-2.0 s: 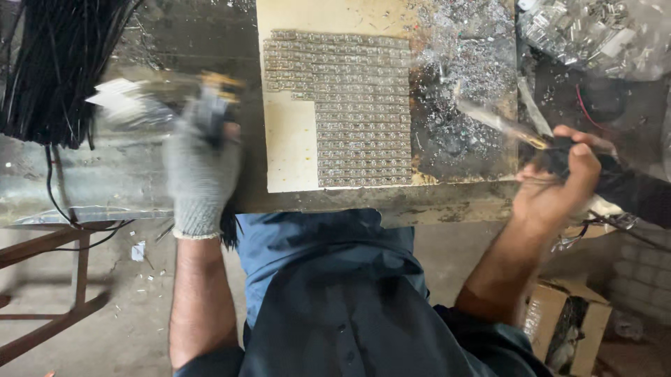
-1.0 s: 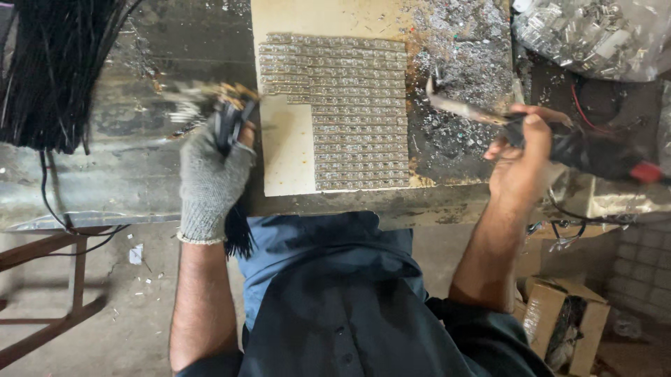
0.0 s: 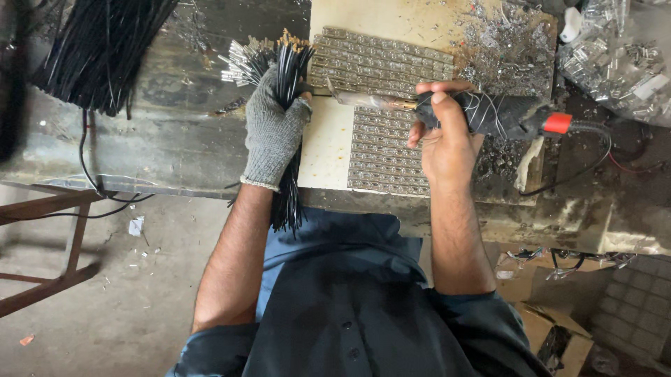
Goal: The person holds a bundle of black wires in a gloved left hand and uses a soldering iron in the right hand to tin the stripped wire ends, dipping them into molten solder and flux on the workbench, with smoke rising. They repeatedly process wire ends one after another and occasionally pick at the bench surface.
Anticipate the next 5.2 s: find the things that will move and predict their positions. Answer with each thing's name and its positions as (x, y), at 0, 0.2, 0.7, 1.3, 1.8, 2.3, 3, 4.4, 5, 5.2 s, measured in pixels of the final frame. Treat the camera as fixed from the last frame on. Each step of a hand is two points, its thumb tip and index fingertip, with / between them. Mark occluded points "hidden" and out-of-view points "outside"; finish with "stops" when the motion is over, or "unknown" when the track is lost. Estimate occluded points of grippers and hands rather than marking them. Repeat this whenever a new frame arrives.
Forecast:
hand-sized bundle of black wires with stripped ends: (287, 86) (288, 86) (289, 86) (284, 88) (283, 87) (282, 88) (216, 106) (295, 86) stops
soldering iron with black and red handle: (458, 111) (457, 114) (431, 138) (517, 178) (533, 189) (536, 190) (589, 201) (470, 117) (447, 133) (485, 137)
left hand: (306, 95)/(299, 72) (308, 97)/(302, 74) (309, 99)/(303, 78) (307, 96)/(296, 66) (305, 96)/(295, 70) (303, 98)/(297, 74) (246, 116)/(238, 86) (312, 96)/(301, 72) (313, 103)/(300, 69) (312, 98)/(295, 61)
right hand: (443, 98)/(441, 89) (438, 102)/(440, 92) (403, 127)/(412, 115) (520, 167)/(521, 152) (543, 180)/(537, 168) (549, 181)/(544, 171) (599, 187)/(600, 179) (461, 104)/(459, 94) (423, 120)/(432, 109) (475, 123)/(480, 109)

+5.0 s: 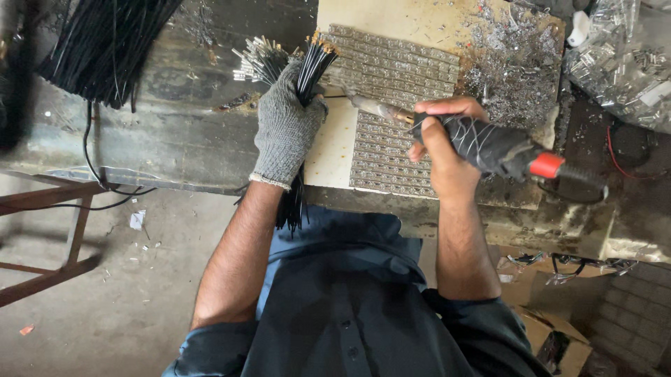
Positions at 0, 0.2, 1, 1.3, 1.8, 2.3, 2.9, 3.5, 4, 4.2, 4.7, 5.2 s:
hand-sized bundle of black wires with stripped ends: (305, 86) (304, 84) (285, 164) (286, 164) (295, 179) (300, 182) (302, 183) (228, 153) (293, 178) (297, 177) (302, 177) (310, 175)
soldering iron with black and red handle: (453, 135) (491, 140) (577, 167) (573, 168) (503, 221) (471, 224) (480, 233) (592, 208) (575, 166) (576, 162) (496, 220) (469, 226)
left hand: (319, 102)/(307, 67) (319, 96)/(303, 59) (307, 169)/(309, 149) (305, 169)/(307, 153) (316, 183)/(313, 172) (319, 183)/(313, 171) (320, 183)/(314, 174) (264, 153)/(253, 144) (317, 179)/(316, 165) (315, 179)/(310, 174) (321, 178)/(314, 167) (321, 177)/(315, 161)
right hand: (430, 122)/(438, 111) (482, 127)/(488, 112) (565, 148)/(572, 140) (567, 150)/(574, 142) (500, 213)/(499, 198) (459, 217)/(456, 202) (469, 222)/(470, 208) (599, 202)/(597, 193) (571, 151)/(576, 142) (572, 151)/(577, 142) (489, 211)/(485, 197) (444, 214)/(450, 202)

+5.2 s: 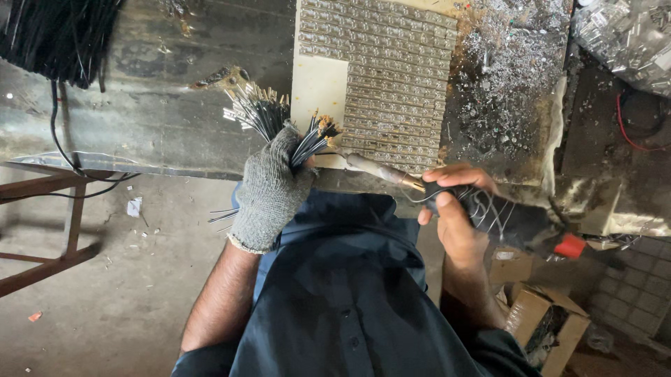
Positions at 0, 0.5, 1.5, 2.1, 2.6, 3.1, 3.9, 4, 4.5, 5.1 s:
hand-sized bundle of black wires with stripped ends: (299, 155) (299, 154) (279, 152) (279, 149) (290, 144) (294, 142) (298, 142) (301, 142) stops
soldering iron with black and red handle: (467, 205) (501, 194) (584, 137) (587, 157) (533, 185) (498, 194) (477, 188) (473, 185) (439, 225) (518, 195)
left hand: (310, 157)/(303, 140) (306, 160)/(305, 139) (297, 159)/(293, 137) (297, 155)/(297, 136) (307, 145)/(304, 128) (312, 146)/(312, 120) (310, 156)/(307, 138) (310, 156)/(307, 132) (313, 162)/(306, 130) (313, 156)/(306, 124)
right hand: (441, 193)/(446, 180) (490, 185)/(490, 171) (576, 120)/(580, 111) (586, 140)/(593, 130) (533, 175)/(534, 161) (493, 185)/(489, 171) (468, 179)/(467, 163) (465, 179)/(463, 163) (410, 213)/(419, 201) (520, 190)/(520, 172)

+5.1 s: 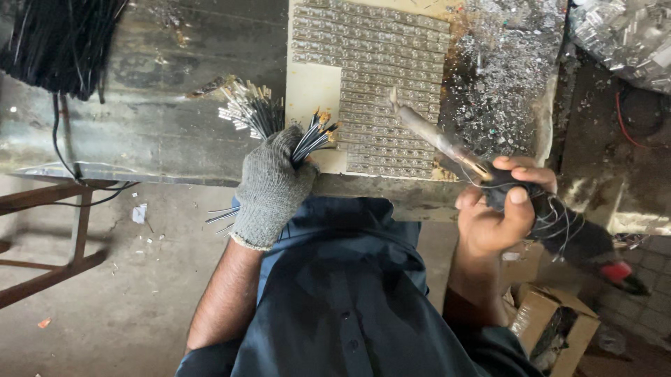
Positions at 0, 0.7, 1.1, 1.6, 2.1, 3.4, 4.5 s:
hand-sized bundle of black wires with stripped ends: (300, 151) (270, 147) (284, 147) (292, 136) (301, 138) (269, 144) (300, 126)
soldering iron with black and red handle: (514, 196) (581, 142) (578, 141) (486, 180) (459, 184) (579, 138) (485, 170)
left hand: (309, 161)/(301, 129) (294, 152)/(296, 135) (298, 150)/(298, 136) (308, 142)/(296, 118) (312, 148)/(297, 112) (289, 147)/(296, 133) (315, 127)/(296, 99)
right hand: (516, 191)/(515, 173) (573, 125)/(580, 117) (573, 124)/(580, 113) (476, 172)/(476, 157) (442, 173)/(447, 159) (573, 122)/(580, 112) (473, 161)/(474, 145)

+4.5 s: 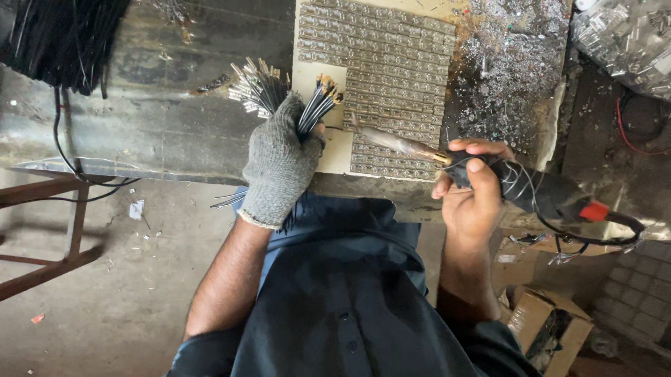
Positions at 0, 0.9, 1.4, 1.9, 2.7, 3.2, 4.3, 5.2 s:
hand-sized bundle of black wires with stripped ends: (304, 126) (310, 123) (307, 124) (305, 124) (295, 126) (291, 126) (186, 182) (152, 169)
soldering iron with black and red handle: (488, 174) (459, 183) (508, 188) (520, 193) (524, 195) (523, 194) (562, 208) (600, 206)
left hand: (319, 127)/(301, 98) (319, 131)/(306, 99) (318, 138)/(299, 99) (317, 135)/(299, 101) (311, 131)/(301, 118) (311, 133)/(299, 113) (173, 184)/(180, 170) (176, 157)/(191, 175)
right hand: (476, 164)/(477, 149) (438, 170)/(444, 157) (502, 180)/(504, 165) (516, 186)/(517, 172) (526, 187)/(523, 177) (525, 185)/(520, 176) (566, 199)/(562, 189) (609, 204)/(599, 192)

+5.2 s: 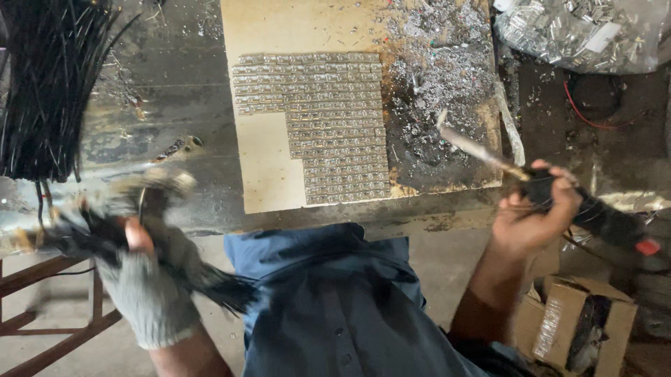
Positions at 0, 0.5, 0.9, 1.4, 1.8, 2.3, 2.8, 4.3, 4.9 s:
hand-sized bundle of black wires with stripped ends: (115, 239) (166, 167) (168, 171) (170, 169) (172, 168) stops
soldering iron with black and red handle: (553, 193) outside (636, 137) (625, 135) (625, 135) (625, 135) (625, 135) (625, 133) outside
small silvery lump of solder: hidden hidden hidden (412, 81) (415, 80) (414, 72) (410, 98) stops
left hand: (136, 224)/(155, 237) (199, 167)/(186, 156) (194, 162)/(190, 159) (195, 162)/(190, 157) (200, 162)/(196, 159) (202, 161)/(196, 153) (201, 163)/(197, 159) (211, 169)/(201, 161) (208, 168)/(203, 164)
right hand: (568, 187)/(556, 176) outside outside/(630, 113) (562, 84)/(553, 85) (413, 79)/(416, 63) (415, 83)/(408, 68) (413, 93)/(411, 84) (649, 96)/(633, 117) outside

